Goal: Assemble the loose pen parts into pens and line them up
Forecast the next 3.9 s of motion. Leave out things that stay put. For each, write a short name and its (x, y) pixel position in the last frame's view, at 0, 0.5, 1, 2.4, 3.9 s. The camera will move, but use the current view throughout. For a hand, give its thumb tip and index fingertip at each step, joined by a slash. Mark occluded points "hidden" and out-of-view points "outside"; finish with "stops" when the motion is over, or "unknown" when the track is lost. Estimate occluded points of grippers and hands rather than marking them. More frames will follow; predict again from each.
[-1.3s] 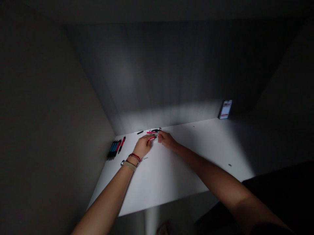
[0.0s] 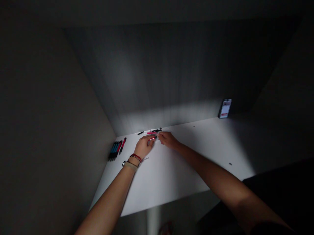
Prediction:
red pen: (153, 139) (143, 136) (126, 137) hidden (125, 145)
white refill with black end: hidden hidden (157, 141) (159, 139) (166, 135)
left hand: (154, 140)/(156, 136) (142, 137)/(145, 129) (128, 141)/(130, 136) (131, 141)/(137, 137) (140, 143)/(145, 139)
right hand: (157, 135)/(161, 141) (155, 139)/(159, 143) (159, 137)/(159, 141) (161, 139)/(159, 138) (152, 146)/(153, 147)

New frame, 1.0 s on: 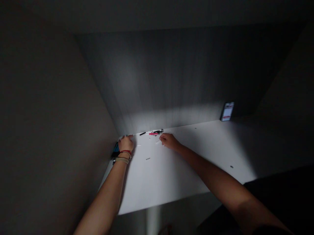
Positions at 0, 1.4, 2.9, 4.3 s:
red pen: (129, 137) hidden (128, 144) (128, 144)
white refill with black end: (159, 142) (161, 140) (168, 137) (168, 137)
left hand: (130, 141)/(133, 136) (133, 141)/(139, 138) (142, 143)/(147, 140) (146, 142)/(149, 140)
right hand: (160, 138)/(161, 142) (162, 140)/(161, 139) (154, 146)/(154, 147) (161, 141)/(158, 142)

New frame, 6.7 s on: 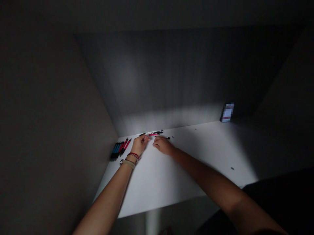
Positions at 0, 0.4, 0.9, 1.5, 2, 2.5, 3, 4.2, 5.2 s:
right hand: (154, 145)/(153, 147) (156, 144)/(153, 146) (157, 144)/(153, 145) (156, 140)/(152, 140) (156, 139)/(154, 139) (156, 136)/(155, 136) (156, 138)/(155, 138) (159, 138)/(158, 138) (162, 134)/(161, 135)

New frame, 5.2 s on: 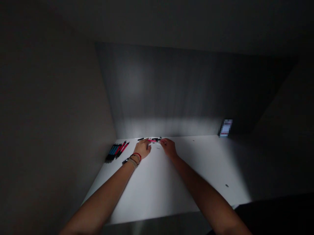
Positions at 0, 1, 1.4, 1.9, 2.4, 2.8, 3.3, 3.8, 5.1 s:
red pen barrel: (153, 141) (146, 140) (142, 144) (145, 145) (147, 147) (148, 147) (144, 143) hidden (135, 145)
left hand: (149, 146)/(151, 143) (144, 140)/(144, 137) (144, 138)/(143, 135) (153, 148)/(154, 141) (155, 148)/(155, 145) (155, 148)/(155, 144) (150, 144)/(150, 138) (139, 140)/(141, 138) (133, 136)/(146, 140)
right hand: (160, 142)/(159, 142) (162, 142)/(162, 143) (157, 145)/(157, 145) (153, 153)/(153, 154) (156, 148)/(155, 149) (156, 146)/(156, 147) (159, 143)/(158, 140) (168, 145)/(167, 143) unknown

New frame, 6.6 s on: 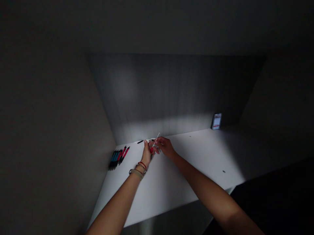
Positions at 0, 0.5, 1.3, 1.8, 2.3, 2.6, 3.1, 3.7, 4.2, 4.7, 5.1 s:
red pen barrel: (152, 151) (152, 152) (151, 152) (150, 150) (146, 143) (146, 145) (148, 146) (150, 146) (152, 148) (155, 150) (149, 147)
white ink refill: (156, 140) (155, 140) (153, 144) (149, 143) (143, 138) (144, 138) (146, 138) (149, 139) (151, 141) (156, 143) (151, 142)
black pen grip: (158, 143) (158, 143) (158, 143) (158, 143) (158, 143) (158, 143) (158, 146) (158, 145) (161, 139) (160, 136) (158, 142)
left hand: (145, 139)/(157, 144) (146, 140)/(157, 145) (148, 139)/(158, 146) (147, 138)/(151, 140) (143, 137)/(145, 140) (145, 138)/(147, 142) (147, 139)/(149, 142) (150, 139)/(152, 143) (153, 143)/(154, 145) (157, 147)/(158, 148) (154, 144)/(153, 145)
right hand: (155, 141)/(155, 142) (154, 142)/(154, 144) (165, 132)/(162, 133) (162, 147)/(164, 146) (163, 146)/(163, 144) (159, 146)/(158, 141) (160, 145)/(157, 144) (160, 145)/(159, 145) (161, 140)/(159, 140) (160, 137)/(161, 138) (156, 140)/(157, 139)

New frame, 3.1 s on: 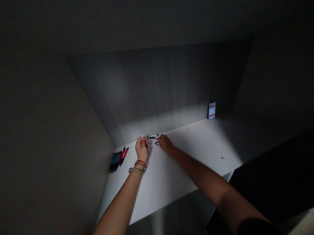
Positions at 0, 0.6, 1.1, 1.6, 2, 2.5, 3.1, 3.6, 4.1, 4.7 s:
red pen barrel: (146, 144) (148, 144) (151, 146) (153, 147) (147, 145) (148, 145) (147, 146) (148, 146) (143, 144) (144, 145)
white ink refill: (143, 137) (145, 137) (148, 138) (154, 140) (148, 140) (149, 141) (149, 142) (150, 141) (144, 139) (145, 140)
black pen grip: (157, 143) (157, 142) (158, 135) (157, 133) (156, 138) (155, 142) (156, 142) (154, 139) (149, 138) (149, 139)
left hand: (144, 137)/(147, 140) (147, 137)/(149, 141) (151, 141)/(152, 142) (155, 144)/(156, 145) (152, 142)/(152, 143) (155, 143)/(155, 140) (156, 143)/(156, 141) (154, 142)/(154, 141) (150, 140)/(148, 139) (151, 141)/(150, 142)
right hand: (158, 141)/(156, 141) (158, 142)/(158, 142) (158, 137)/(157, 137) (157, 134)/(158, 135) (153, 137)/(155, 136) (152, 139)/(151, 140) (154, 140)/(151, 141) (155, 136)/(156, 140) (153, 153)/(152, 153) (156, 140)/(154, 141)

